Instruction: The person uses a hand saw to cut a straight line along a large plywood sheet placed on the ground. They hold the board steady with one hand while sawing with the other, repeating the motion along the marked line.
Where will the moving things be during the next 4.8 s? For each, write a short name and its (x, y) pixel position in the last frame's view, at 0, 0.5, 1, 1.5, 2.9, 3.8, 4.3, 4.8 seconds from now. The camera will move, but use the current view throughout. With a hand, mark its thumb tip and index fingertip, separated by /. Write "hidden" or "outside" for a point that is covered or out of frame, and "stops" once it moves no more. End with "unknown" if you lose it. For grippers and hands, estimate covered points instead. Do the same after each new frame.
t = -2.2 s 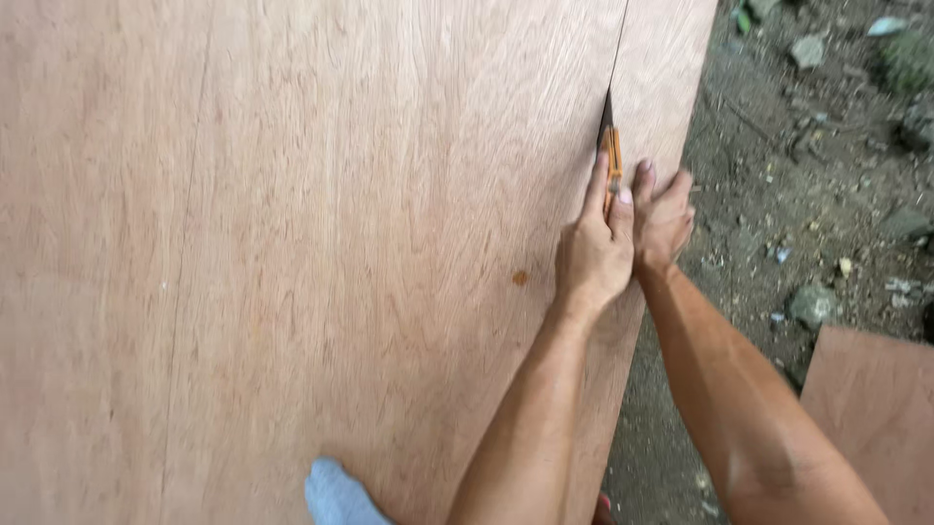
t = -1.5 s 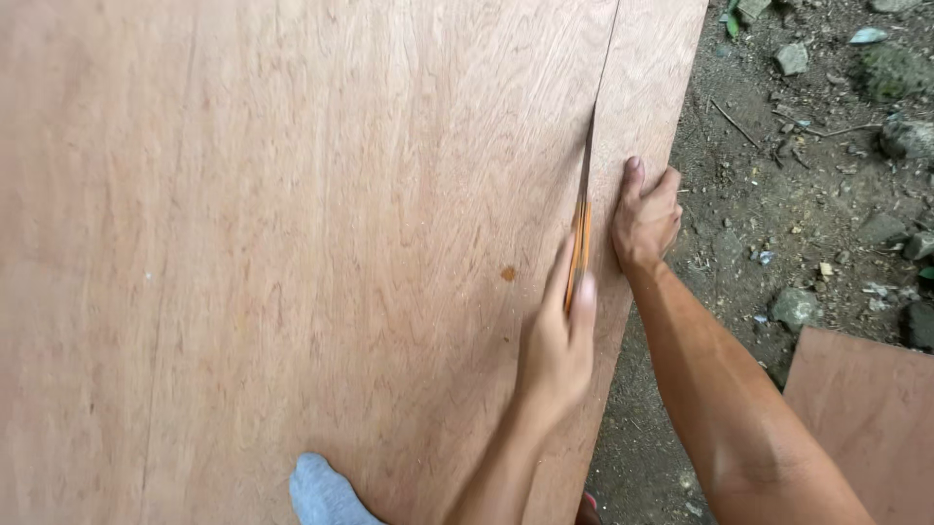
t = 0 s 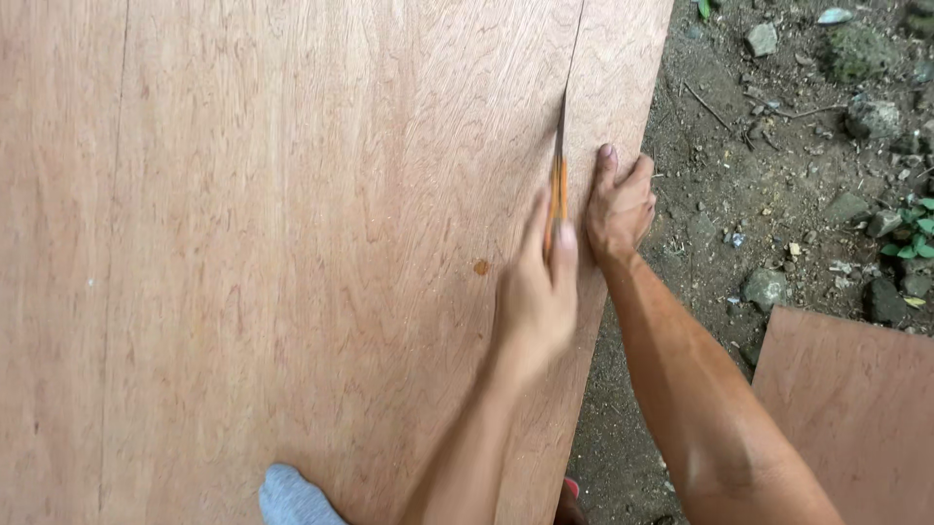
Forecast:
hand saw with orange and black handle: (560, 175) (549, 226) (572, 106) (571, 93) (559, 200) (559, 228) (562, 179) (560, 254)
left hand: (571, 231)/(542, 190) (558, 269)/(534, 216) (583, 145)/(553, 111) (578, 124)/(552, 90) (566, 243)/(536, 203) (567, 294)/(541, 248) (570, 234)/(545, 195) (564, 324)/(537, 270)

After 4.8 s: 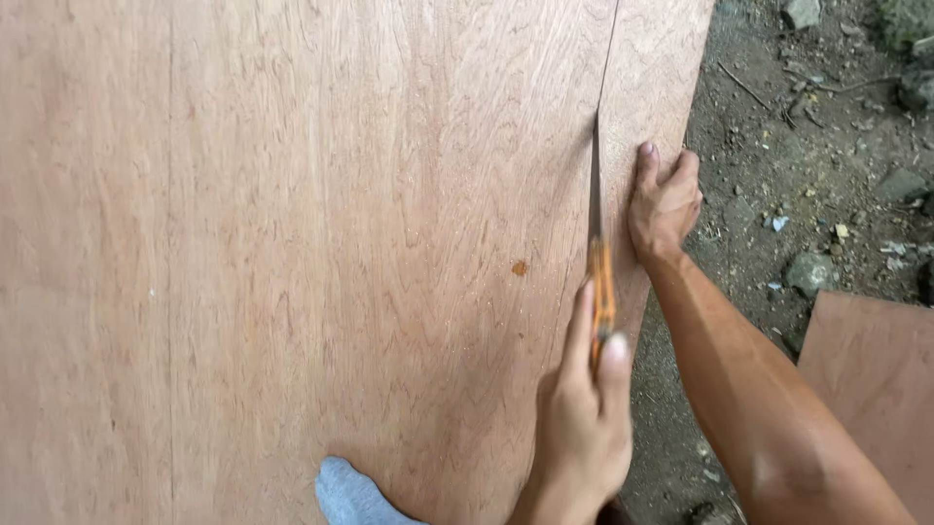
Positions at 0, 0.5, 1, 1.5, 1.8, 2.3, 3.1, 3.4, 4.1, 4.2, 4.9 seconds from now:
hand saw with orange and black handle: (600, 258) (593, 273) (591, 232) (607, 179) (600, 174) (600, 214) (601, 125) (573, 310) (610, 94) (595, 96) (606, 223)
left hand: (606, 329)/(576, 274) (597, 333)/(570, 278) (601, 291)/(575, 245) (615, 236)/(587, 191) (611, 228)/(580, 187) (618, 280)/(583, 227) (612, 165)/(580, 130) (580, 392)/(553, 330) (640, 105)/(610, 94) (623, 120)/(586, 86) (626, 296)/(591, 223)

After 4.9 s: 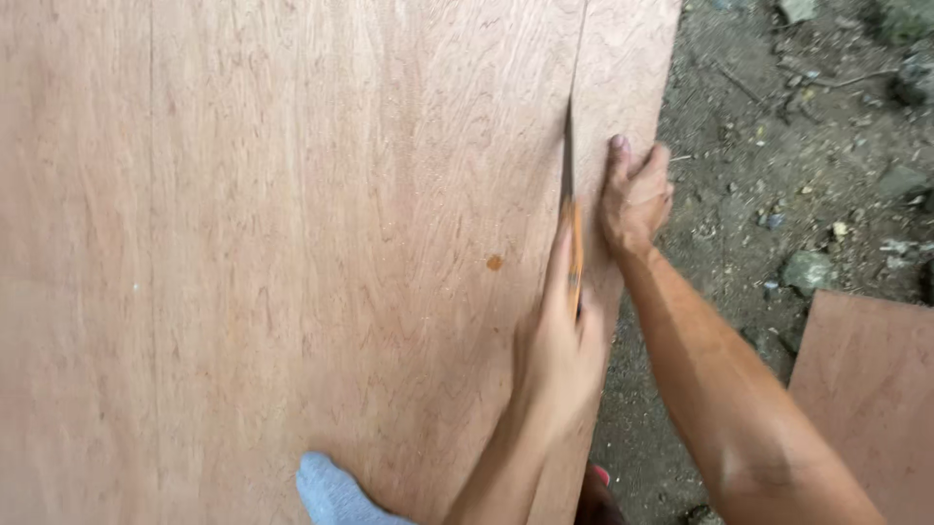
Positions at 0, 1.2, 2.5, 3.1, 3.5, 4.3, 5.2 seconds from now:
hand saw with orange and black handle: (575, 219) (583, 211) (576, 125) (570, 172) (577, 105) (539, 267) (577, 121)
left hand: (595, 292)/(560, 218) (605, 294)/(562, 250) (582, 168)/(557, 130) (572, 227)/(544, 189) (588, 133)/(559, 92) (549, 316)/(524, 265) (579, 161)/(555, 129)
right hand: (616, 135)/(639, 153) (624, 124)/(654, 142) (617, 135)/(640, 155) stops

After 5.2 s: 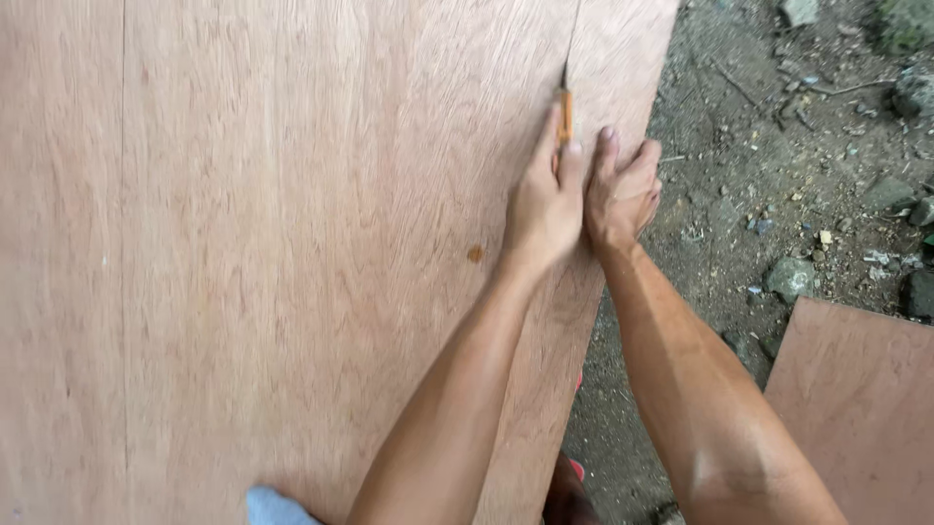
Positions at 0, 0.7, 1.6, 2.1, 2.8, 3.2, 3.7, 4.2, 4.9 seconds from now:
hand saw with orange and black handle: (566, 112) (544, 261) (546, 154) (535, 268) (542, 202) (540, 321) (526, 286) (550, 190) (545, 223)
left hand: (566, 155)/(544, 120) (549, 329)/(527, 269) (558, 176)/(531, 124) (529, 329)/(513, 275) (544, 251)/(524, 212) (537, 389)/(519, 328) (529, 348)/(513, 289) (547, 249)/(530, 207) (545, 282)/(528, 235)

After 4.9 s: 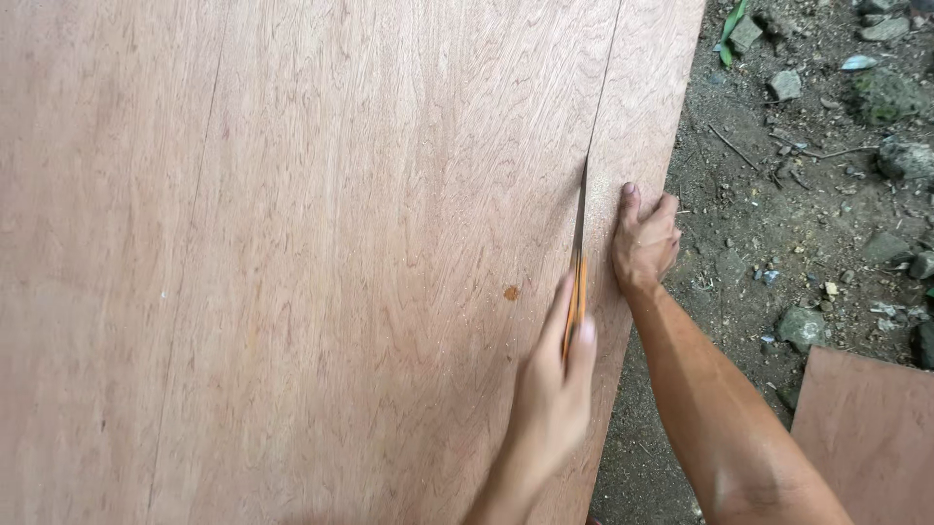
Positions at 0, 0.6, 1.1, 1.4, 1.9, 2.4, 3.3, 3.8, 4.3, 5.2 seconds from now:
hand saw with orange and black handle: (578, 270) (590, 212) (566, 373) (580, 211) (585, 271) (573, 303) (584, 191) (578, 218) (578, 218) (597, 310)
left hand: (582, 322)/(562, 281) (601, 252)/(581, 217) (584, 447)/(557, 391) (600, 247)/(575, 213) (585, 321)/(561, 280) (577, 358)/(551, 312) (586, 212)/(555, 185) (489, 260)/(468, 237) (453, 277)/(441, 230) (452, 284)/(435, 235)
right hand: (628, 184)/(649, 204) (632, 176)/(653, 198) (639, 181)/(656, 206) (634, 181)/(655, 202) (630, 193)/(649, 214) (625, 189)/(651, 206) (621, 189)/(648, 201) (618, 183)/(657, 175) (594, 277)/(619, 247) (579, 387)/(634, 346)

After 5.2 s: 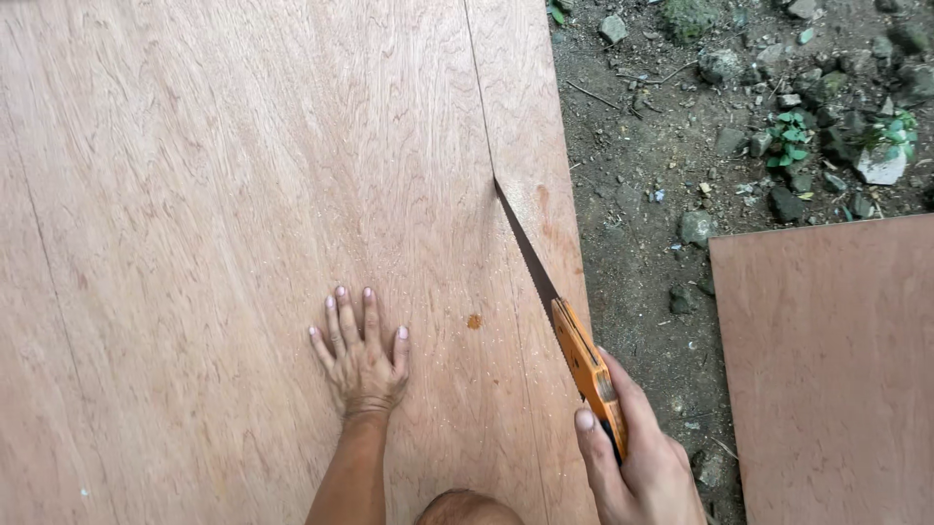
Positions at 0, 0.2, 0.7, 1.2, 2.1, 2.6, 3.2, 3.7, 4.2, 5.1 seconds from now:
hand saw with orange and black handle: (566, 324) (502, 187) (560, 339) (512, 236) (544, 293) (547, 357) (555, 362) (518, 255) (496, 184) (516, 259)
left hand: (403, 329)/(365, 289) (404, 330)/(366, 289) (403, 334)/(365, 293) (400, 330)/(361, 290) (436, 338)/(413, 290) stops
right hand: (575, 394)/(602, 334) (504, 229)/(527, 194) (560, 398)/(586, 336) (514, 303)/(535, 252) (552, 360)/(576, 306) (554, 429)/(572, 371) (553, 417)/(573, 354) (524, 322)/(544, 273) (498, 238)/(512, 200) (524, 338)/(541, 294)

